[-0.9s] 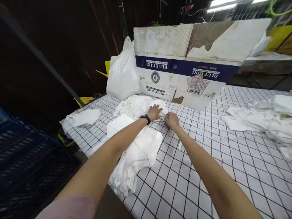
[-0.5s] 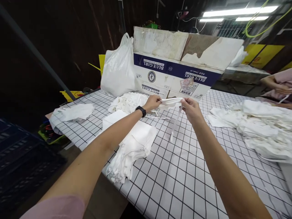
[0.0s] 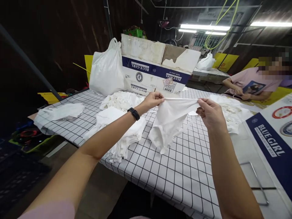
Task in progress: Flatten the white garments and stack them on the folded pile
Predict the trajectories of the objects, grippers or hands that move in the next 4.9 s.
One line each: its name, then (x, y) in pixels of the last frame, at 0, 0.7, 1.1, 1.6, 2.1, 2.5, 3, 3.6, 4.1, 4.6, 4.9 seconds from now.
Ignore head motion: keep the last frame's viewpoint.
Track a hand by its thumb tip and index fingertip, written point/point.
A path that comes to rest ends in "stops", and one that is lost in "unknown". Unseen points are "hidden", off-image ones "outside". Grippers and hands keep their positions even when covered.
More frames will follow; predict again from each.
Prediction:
white camisole top with thin straps: (171, 119) (170, 162) (170, 164) (173, 171) (188, 157) (190, 150) (192, 152) (183, 144) (178, 158) (188, 148) (189, 141)
left hand: (164, 100)/(163, 100) (157, 172)/(160, 169) (161, 170)/(163, 166) (171, 162)/(168, 149) (165, 154)/(160, 150) (160, 139)/(156, 138) (160, 136)/(155, 137) (171, 138)/(164, 137) (189, 144)/(179, 129) (162, 143)/(154, 140) (152, 131)/(147, 129)
right hand: (196, 99)/(198, 101) (198, 179)/(195, 178) (170, 148)/(167, 146) (170, 159)/(168, 161) (215, 135)/(216, 135) (219, 131)/(221, 132) (220, 136)/(222, 137) (203, 136)/(204, 136) (178, 145)/(179, 143) (227, 129)/(231, 131) (228, 122)/(234, 124)

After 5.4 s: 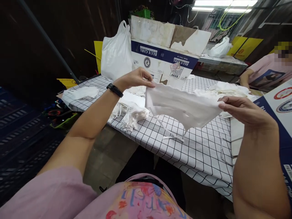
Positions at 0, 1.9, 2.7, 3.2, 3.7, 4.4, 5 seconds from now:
white camisole top with thin straps: (183, 107) (199, 165) (176, 126) (176, 127) (176, 126) (180, 127) (186, 129)
left hand: (156, 88)/(152, 85) (143, 114)/(141, 100) (158, 114)/(162, 109) (168, 122)/(170, 116) (160, 114)/(161, 111) (161, 112)/(161, 111) (161, 109)/(155, 107)

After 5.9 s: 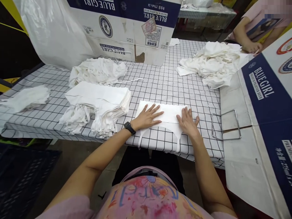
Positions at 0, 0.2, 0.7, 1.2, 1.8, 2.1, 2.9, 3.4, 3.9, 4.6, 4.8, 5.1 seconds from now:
left hand: (161, 122)/(164, 111) (162, 125)/(165, 112) (161, 127)/(163, 115) (142, 118)/(143, 111) (141, 117)/(142, 111) (151, 115)/(149, 105) (150, 117)/(148, 105) (147, 117)/(142, 106) (161, 126)/(164, 121) (139, 113)/(139, 113) (136, 112)/(138, 113) (136, 114)/(138, 114)
right hand: (179, 114)/(183, 107) (185, 118)/(190, 112) (189, 128)/(192, 120) (185, 118)/(187, 112) (183, 116)/(185, 110) (180, 114)/(184, 108) (181, 118)/(183, 110) (195, 124)/(193, 117) (198, 149)/(194, 146) (187, 119)/(183, 115) (184, 120)/(181, 115) (186, 118)/(185, 116)

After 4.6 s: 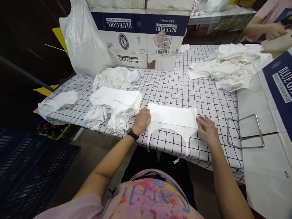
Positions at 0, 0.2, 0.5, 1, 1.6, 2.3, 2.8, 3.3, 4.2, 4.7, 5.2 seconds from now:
white camisole top with thin straps: (172, 119) (170, 118) (170, 118) (170, 118) (170, 119) (175, 118) (174, 118) (175, 120) (178, 122) (175, 118) (175, 117)
left hand: (149, 114)/(149, 115) (146, 113)/(148, 114) (146, 115)/(148, 115) (143, 115)/(145, 114) (154, 116)/(153, 108) (156, 118)/(155, 107) (200, 147)/(206, 136) (200, 144)/(204, 134) (199, 142)/(203, 139) (179, 126)/(182, 126) (182, 124)/(180, 126)
right hand: (198, 123)/(194, 119) (195, 123)/(191, 117) (196, 121)/(196, 120) (194, 113)/(195, 114) (191, 110)/(194, 110) (195, 133)/(197, 126) (183, 160)/(183, 156) (199, 191)/(190, 186) (216, 176)/(208, 168) (198, 141)/(195, 140) (189, 127)/(188, 131)

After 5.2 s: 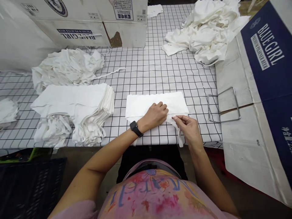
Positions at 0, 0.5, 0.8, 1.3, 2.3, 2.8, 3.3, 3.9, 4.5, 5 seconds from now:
left hand: (166, 113)/(164, 115) (165, 110)/(165, 112) (168, 110)/(169, 112) (168, 110)/(168, 112) (167, 109)/(164, 115) (166, 108)/(163, 116) (165, 109)/(163, 116) (165, 109)/(163, 117) (166, 109)/(164, 115) (165, 120)/(169, 112)
right hand: (172, 117)/(172, 120) (171, 115)/(170, 118) (169, 113)/(168, 116) (167, 111)/(168, 116) (169, 112)/(176, 117) (170, 112)/(174, 116) (170, 112)/(171, 116) (169, 112)/(171, 116) (173, 120)/(174, 120) (183, 150)/(184, 141)

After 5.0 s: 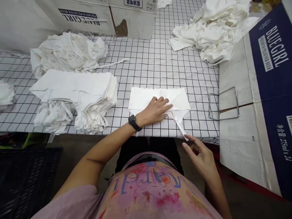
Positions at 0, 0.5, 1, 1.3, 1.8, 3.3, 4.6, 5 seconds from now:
white camisole top with thin straps: (159, 103) (159, 106) (160, 106) (159, 108) (160, 113) (160, 107) stops
left hand: (167, 114)/(171, 107) (177, 126)/(178, 111) (131, 121)/(147, 112) (134, 119)/(149, 112) (145, 121)/(149, 112) (145, 114)/(148, 111) (148, 106)/(146, 112) (148, 107)/(145, 113)
right hand: (183, 143)/(183, 135) (181, 148)/(179, 146) (135, 142)/(135, 140) (146, 157)/(145, 163) (160, 178)/(156, 166) (150, 127)/(150, 128) (147, 109)/(150, 115) (149, 110)/(151, 114)

